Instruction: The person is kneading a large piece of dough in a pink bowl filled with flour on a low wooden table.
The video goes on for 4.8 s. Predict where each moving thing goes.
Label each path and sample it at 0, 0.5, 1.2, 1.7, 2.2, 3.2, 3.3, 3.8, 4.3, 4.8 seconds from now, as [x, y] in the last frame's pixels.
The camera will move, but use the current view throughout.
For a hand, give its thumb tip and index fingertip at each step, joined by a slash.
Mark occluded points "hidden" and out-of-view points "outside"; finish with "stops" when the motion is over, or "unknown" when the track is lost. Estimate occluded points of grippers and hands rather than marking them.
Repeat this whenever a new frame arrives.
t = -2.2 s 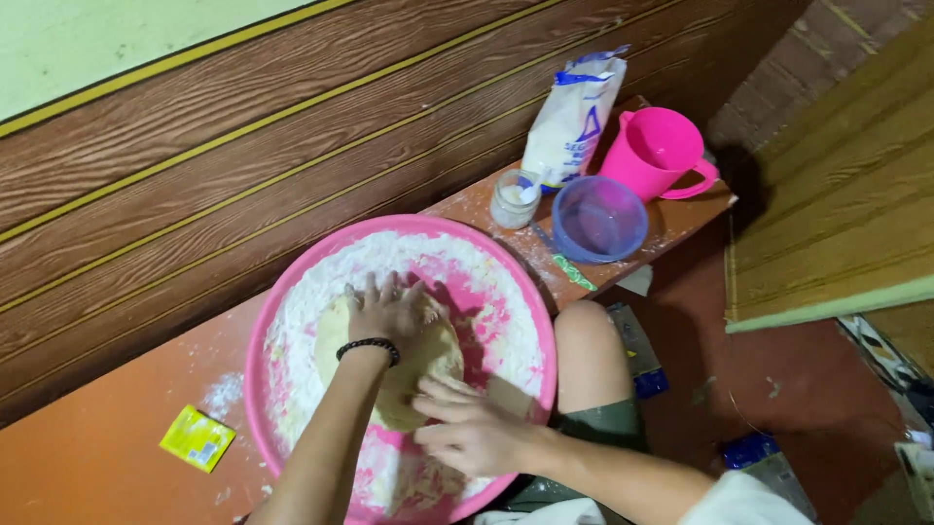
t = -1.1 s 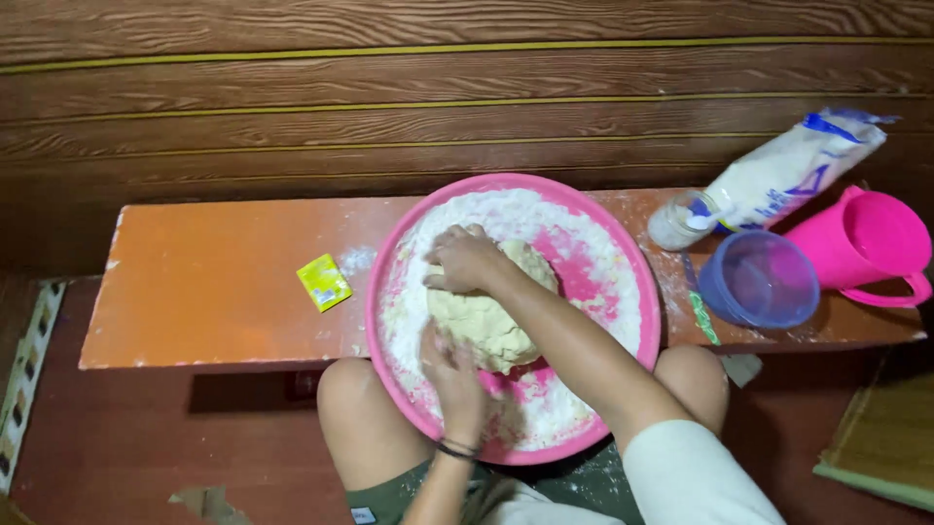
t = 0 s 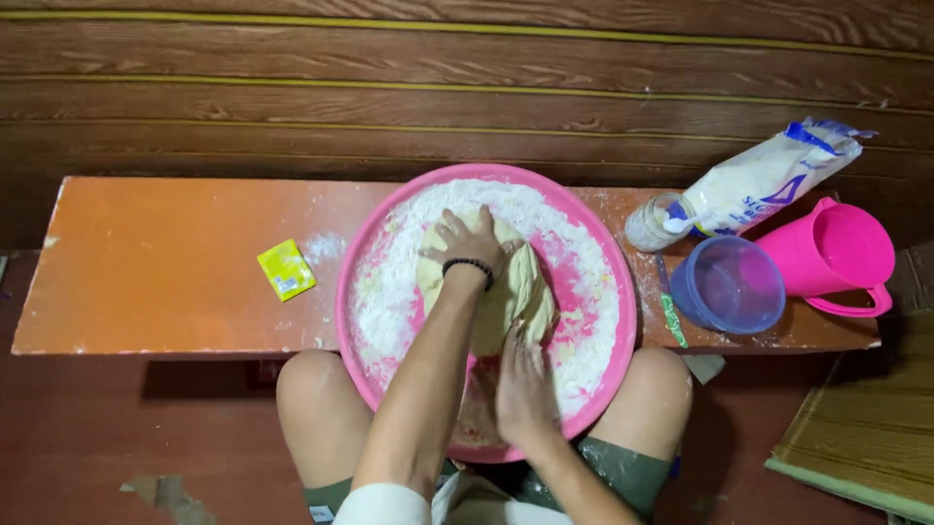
large pale dough ball: [489, 289] [483, 300] [502, 313] [496, 319] [536, 318] [615, 255] [669, 172] [494, 314] [481, 307] [493, 290]
left hand: [518, 245]/[480, 212] [498, 328]/[447, 312] [500, 241]/[462, 218] [435, 289]/[414, 293] [494, 296]/[490, 283] [648, 325]/[633, 238] [678, 265]/[663, 131] [477, 328]/[480, 289] [477, 323]/[435, 299] [479, 221]/[450, 216]
right hand: [502, 392]/[513, 341] [442, 248]/[438, 232] [476, 366]/[495, 315] [514, 267]/[524, 242] [565, 280]/[553, 257] [655, 269]/[660, 180] [720, 191]/[722, 135] [490, 311]/[499, 276] [480, 254]/[474, 243] [498, 315]/[508, 292]

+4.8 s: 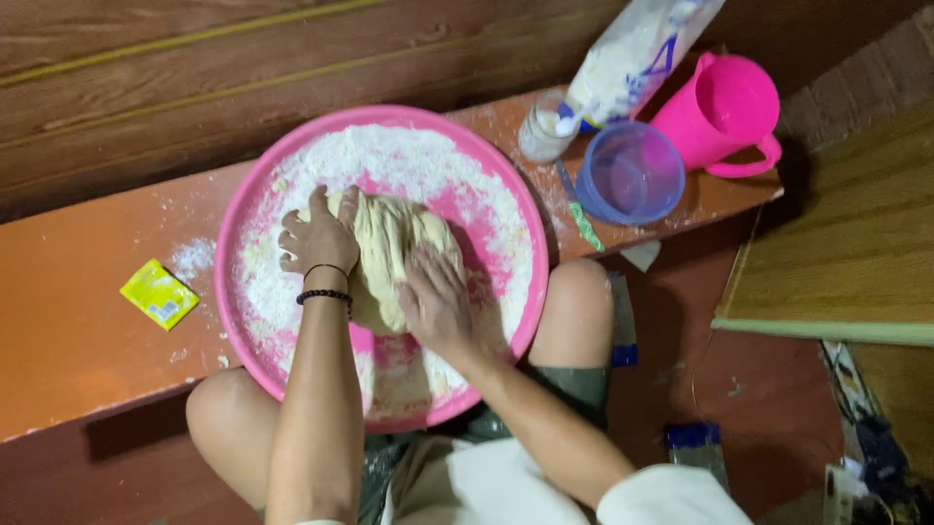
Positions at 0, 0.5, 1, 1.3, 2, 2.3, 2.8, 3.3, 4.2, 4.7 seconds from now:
large pale dough ball: [391, 260] [393, 272] [386, 281] [411, 308] [396, 236] [349, 58] [393, 260] [395, 286] [407, 270] [391, 283]
left hand: [354, 190]/[326, 192] [323, 208]/[302, 201] [318, 305]/[315, 317] [334, 303]/[363, 294] [371, 268]/[260, 206] unknown
right hand: [399, 285]/[404, 257] [448, 286]/[454, 238] [335, 236]/[357, 214] [417, 278]/[413, 246] [486, 249]/[481, 117] [531, 51]/outside [425, 270]/[417, 220] [349, 221]/[342, 213] [417, 318]/[416, 272] [348, 267]/[348, 211]

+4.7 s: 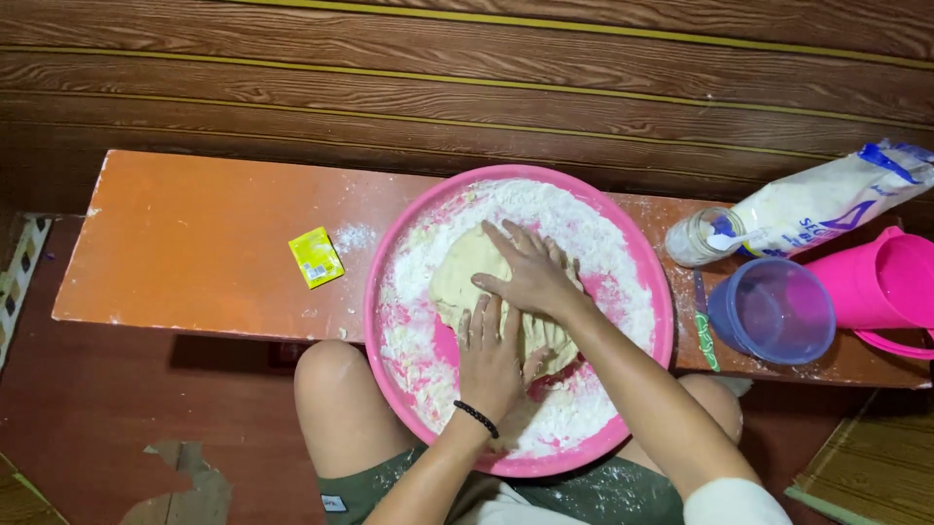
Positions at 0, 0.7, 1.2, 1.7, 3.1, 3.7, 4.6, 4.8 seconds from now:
large pale dough ball: [505, 302] [506, 303] [503, 301] [506, 299] [509, 306] [508, 305] [531, 327] [543, 328]
left hand: [545, 346]/[518, 299] [500, 400]/[504, 351] [537, 304]/[506, 264] [524, 305]/[502, 268] [453, 291]/[436, 267] [477, 264]/[442, 279] [589, 390]/[574, 346] [567, 395]/[559, 350]
right hand: [474, 274]/[487, 224] [480, 247]/[483, 216] [541, 283]/[540, 252] [554, 222]/[531, 207] [574, 347]/[567, 333] [514, 307]/[536, 268] [529, 258]/[528, 238] [573, 282]/[563, 264]

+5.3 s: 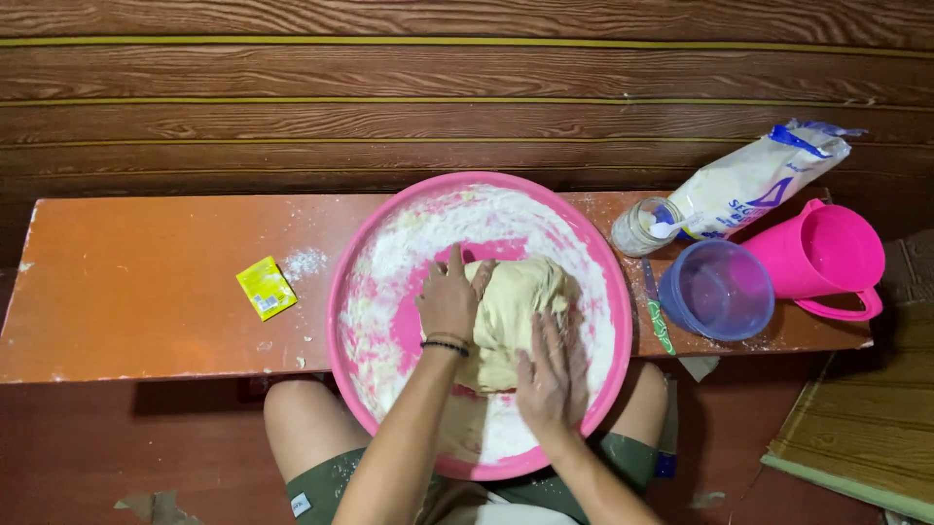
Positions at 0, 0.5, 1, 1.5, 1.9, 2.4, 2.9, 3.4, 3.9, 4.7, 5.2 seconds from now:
large pale dough ball: [508, 322] [509, 325] [495, 320] [502, 321] [500, 311] [502, 311] [484, 330] [502, 322] [601, 239] [481, 299] [482, 317]
left hand: [492, 262]/[457, 249] [499, 271]/[480, 237] [503, 328]/[473, 282] [484, 284]/[454, 255] [458, 269]/[426, 246] [450, 268]/[424, 258] [465, 273]/[442, 282] [531, 323]/[499, 320] [523, 238]/[421, 229] [462, 254]/[450, 221] [456, 306]/[443, 279]
right hand: [518, 353]/[533, 317] [542, 315]/[545, 279] [528, 252]/[521, 253] [523, 299]/[543, 260] [542, 284]/[561, 252] [522, 287]/[549, 267] [498, 315]/[519, 254] [502, 243]/[510, 245] [759, 142]/[759, 94] [513, 239]/[519, 209] [507, 297]/[499, 269]

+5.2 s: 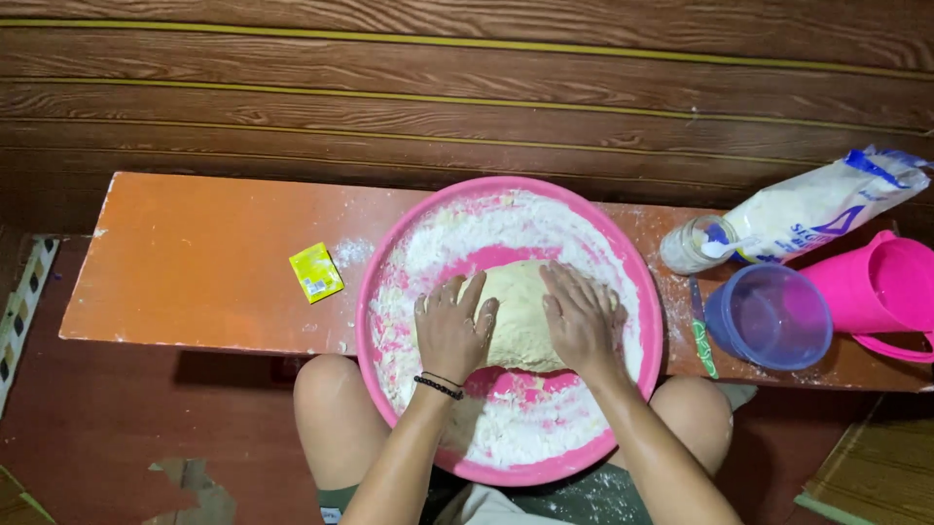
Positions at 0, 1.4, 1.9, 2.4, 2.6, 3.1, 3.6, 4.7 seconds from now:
large pale dough ball: [518, 316] [552, 306] [558, 312] [562, 316] [561, 309] [543, 305] [559, 328] [540, 334]
left hand: [493, 303]/[482, 277] [612, 302]/[610, 292] [593, 420]/[604, 368] [604, 372]/[594, 323] [590, 374]/[573, 328] [547, 388]/[536, 342] [540, 399]/[544, 354] [526, 401]/[510, 352]
right hand: [545, 299]/[538, 271] [652, 262]/[648, 227] [559, 292]/[537, 265] [532, 297]/[519, 276] [496, 298]/[504, 291] [441, 281]/[469, 291] [534, 320]/[544, 318] [493, 253]/[499, 247]

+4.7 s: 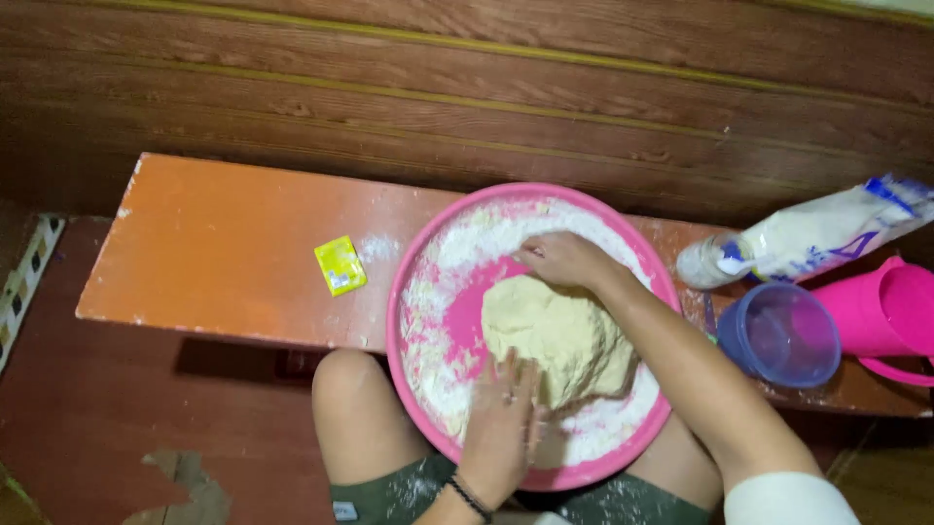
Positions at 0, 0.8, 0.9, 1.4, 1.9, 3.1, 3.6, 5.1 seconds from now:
large pale dough ball: [558, 338] [566, 330] [561, 337] [554, 321] [544, 305] [516, 289] [522, 321] [520, 315]
left hand: [544, 404]/[530, 354] [527, 293]/[514, 258] [521, 301]/[509, 262] [545, 307]/[524, 270] [582, 305]/[539, 252] [614, 273]/[598, 256] [526, 366]/[530, 345] [541, 317]/[520, 276]
right hand: [513, 256]/[517, 251] [543, 365]/[552, 334] [557, 374]/[571, 337] [551, 305]/[561, 263] [578, 251]/[571, 220] [577, 352]/[575, 333] [524, 290]/[522, 256] [554, 269]/[549, 247]

